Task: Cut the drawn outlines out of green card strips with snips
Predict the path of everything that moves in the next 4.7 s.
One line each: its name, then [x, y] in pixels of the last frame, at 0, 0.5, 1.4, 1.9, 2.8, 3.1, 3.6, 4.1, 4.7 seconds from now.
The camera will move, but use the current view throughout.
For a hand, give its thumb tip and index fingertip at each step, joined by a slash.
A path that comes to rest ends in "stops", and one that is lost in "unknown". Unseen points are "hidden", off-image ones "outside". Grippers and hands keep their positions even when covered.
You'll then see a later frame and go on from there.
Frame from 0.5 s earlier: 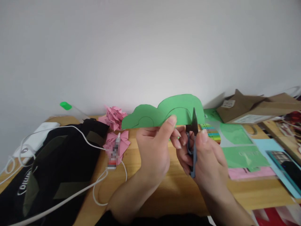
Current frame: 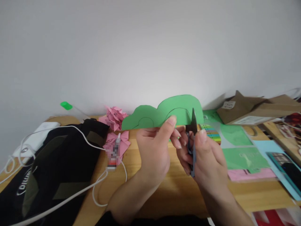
green scalloped card with drawn outlines: [164, 113] [163, 113] [171, 109] [167, 115] [166, 114] [168, 118] [167, 109] [187, 119] [189, 119]
blue-handled thread snips: [193, 141] [194, 141] [195, 138] [201, 146] [196, 143] [199, 146] [208, 158] [228, 130] [237, 127]
left hand: [178, 115]/[175, 135] [179, 113]/[177, 137] [183, 114]/[179, 135] [182, 118]/[183, 140] [182, 117]/[182, 137] [188, 122]/[186, 144] [175, 113]/[167, 131] [195, 124]/[186, 140] [200, 124]/[191, 144]
right hand: [199, 129]/[183, 148] [198, 127]/[183, 148] [195, 136]/[184, 149] [206, 132]/[191, 154] [200, 129]/[188, 151] [204, 137]/[190, 157] [213, 158]/[195, 160] [194, 143]/[202, 102] [200, 144]/[211, 104]

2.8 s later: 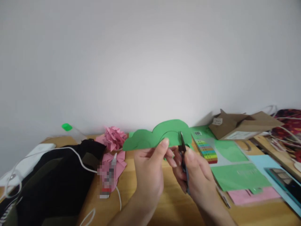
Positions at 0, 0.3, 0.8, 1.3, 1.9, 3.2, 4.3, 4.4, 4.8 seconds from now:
green scalloped card with drawn outlines: [158, 134] [159, 139] [158, 130] [175, 138] [177, 139] [159, 132] [163, 135] stops
blue-handled thread snips: [185, 161] [188, 164] [197, 175] [206, 148] [212, 145] [194, 171] [191, 161] stops
left hand: [170, 137]/[172, 155] [174, 142]/[174, 162] [165, 134]/[159, 149] [182, 143]/[176, 158] [185, 143]/[181, 162] [169, 135]/[168, 150] [173, 138]/[176, 158] stops
right hand: [186, 148]/[179, 169] [190, 155]/[182, 176] [199, 175]/[187, 178] [183, 161]/[186, 124] [187, 162]/[192, 126] [193, 165]/[187, 177] [192, 148]/[183, 165] stops

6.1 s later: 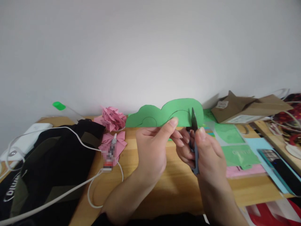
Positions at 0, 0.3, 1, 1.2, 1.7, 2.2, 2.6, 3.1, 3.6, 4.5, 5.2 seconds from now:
green scalloped card with drawn outlines: [166, 114] [166, 113] [165, 113] [165, 114] [164, 114] [164, 114] [162, 113] [169, 117] [192, 117] [192, 109] [188, 108]
blue-handled thread snips: [195, 140] [195, 140] [196, 141] [196, 142] [197, 143] [197, 144] [196, 144] [234, 127] [238, 129] [237, 141] [217, 156]
left hand: [178, 117]/[181, 136] [178, 117]/[181, 136] [177, 116]/[178, 136] [177, 118]/[179, 136] [177, 118]/[178, 138] [177, 117]/[179, 138] [175, 117]/[176, 136] [180, 123]/[176, 140] [200, 129]/[196, 147] [201, 118]/[194, 136] [197, 121]/[193, 139]
right hand: [200, 128]/[187, 147] [199, 128]/[187, 147] [197, 129]/[189, 149] [197, 130]/[191, 151] [198, 132]/[193, 153] [199, 133]/[194, 153] [198, 135]/[191, 153] [221, 123]/[211, 130] [212, 126]/[214, 137] [219, 137]/[215, 145] [215, 138]/[202, 156]

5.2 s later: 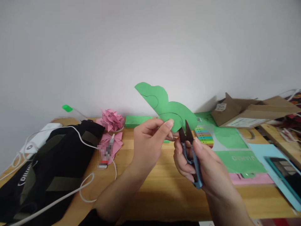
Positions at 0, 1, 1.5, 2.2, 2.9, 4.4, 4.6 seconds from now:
green scalloped card with drawn outlines: [166, 109] [159, 112] [158, 113] [157, 112] [157, 111] [158, 105] [158, 105]
blue-handled thread snips: [191, 154] [183, 148] [181, 148] [180, 148] [181, 148] [183, 152] [183, 152]
left hand: [173, 120]/[170, 137] [170, 122]/[171, 140] [168, 122]/[170, 141] [167, 123]/[171, 141] [166, 122]/[172, 140] [167, 123]/[163, 145] [166, 123]/[161, 143]
right hand: [190, 137]/[178, 154] [186, 128]/[177, 153] [185, 130]/[176, 154] [183, 131]/[177, 158] [184, 132]/[178, 160] [184, 140]/[176, 161] [184, 140]/[180, 166]

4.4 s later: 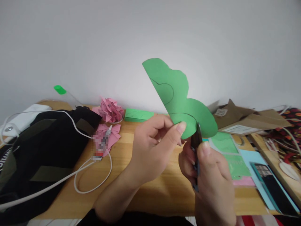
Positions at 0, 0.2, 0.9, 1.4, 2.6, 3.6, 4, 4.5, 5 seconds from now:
blue-handled thread snips: [197, 154] [197, 153] [197, 152] [196, 152] [196, 151] [197, 150] [198, 152] [202, 153] [204, 160]
left hand: [187, 122]/[179, 145] [185, 121]/[178, 143] [183, 121]/[176, 142] [184, 122]/[176, 143] [182, 125]/[171, 143] [181, 128]/[170, 144] [181, 130]/[168, 145] [180, 125]/[170, 142] [179, 122]/[168, 138]
right hand: [199, 141]/[187, 162] [199, 141]/[191, 168] [202, 139]/[193, 165] [199, 138]/[194, 167] [198, 139]/[195, 167] [196, 140]/[197, 167] [195, 140]/[202, 169] [203, 138]/[191, 160] [202, 143]/[189, 158]

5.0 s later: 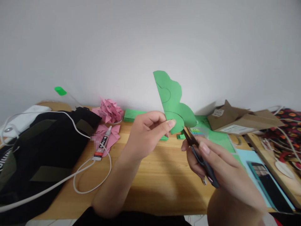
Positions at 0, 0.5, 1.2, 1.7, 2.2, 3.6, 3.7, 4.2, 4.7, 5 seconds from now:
green scalloped card with drawn outlines: [173, 104] [179, 107] [175, 106] [176, 106] [178, 108] [179, 108] [179, 108] [181, 110] stops
blue-handled thread snips: [200, 156] [198, 145] [196, 142] [194, 141] [195, 141] stops
left hand: [176, 121]/[166, 136] [180, 126]/[168, 140] [179, 124]/[170, 139] [179, 123]/[170, 138] [180, 126]/[168, 140] [179, 128]/[166, 143] [179, 128]/[166, 143] [179, 131]/[166, 144] [179, 132]/[164, 144] [178, 132]/[162, 144]
right hand: [198, 140]/[187, 155] [198, 129]/[189, 149] [197, 127]/[187, 146] [194, 128]/[188, 147] [195, 131]/[189, 151] [194, 133]/[193, 155] [194, 133]/[192, 154] [193, 132]/[195, 155] [194, 134]/[198, 156] [193, 132]/[195, 154]

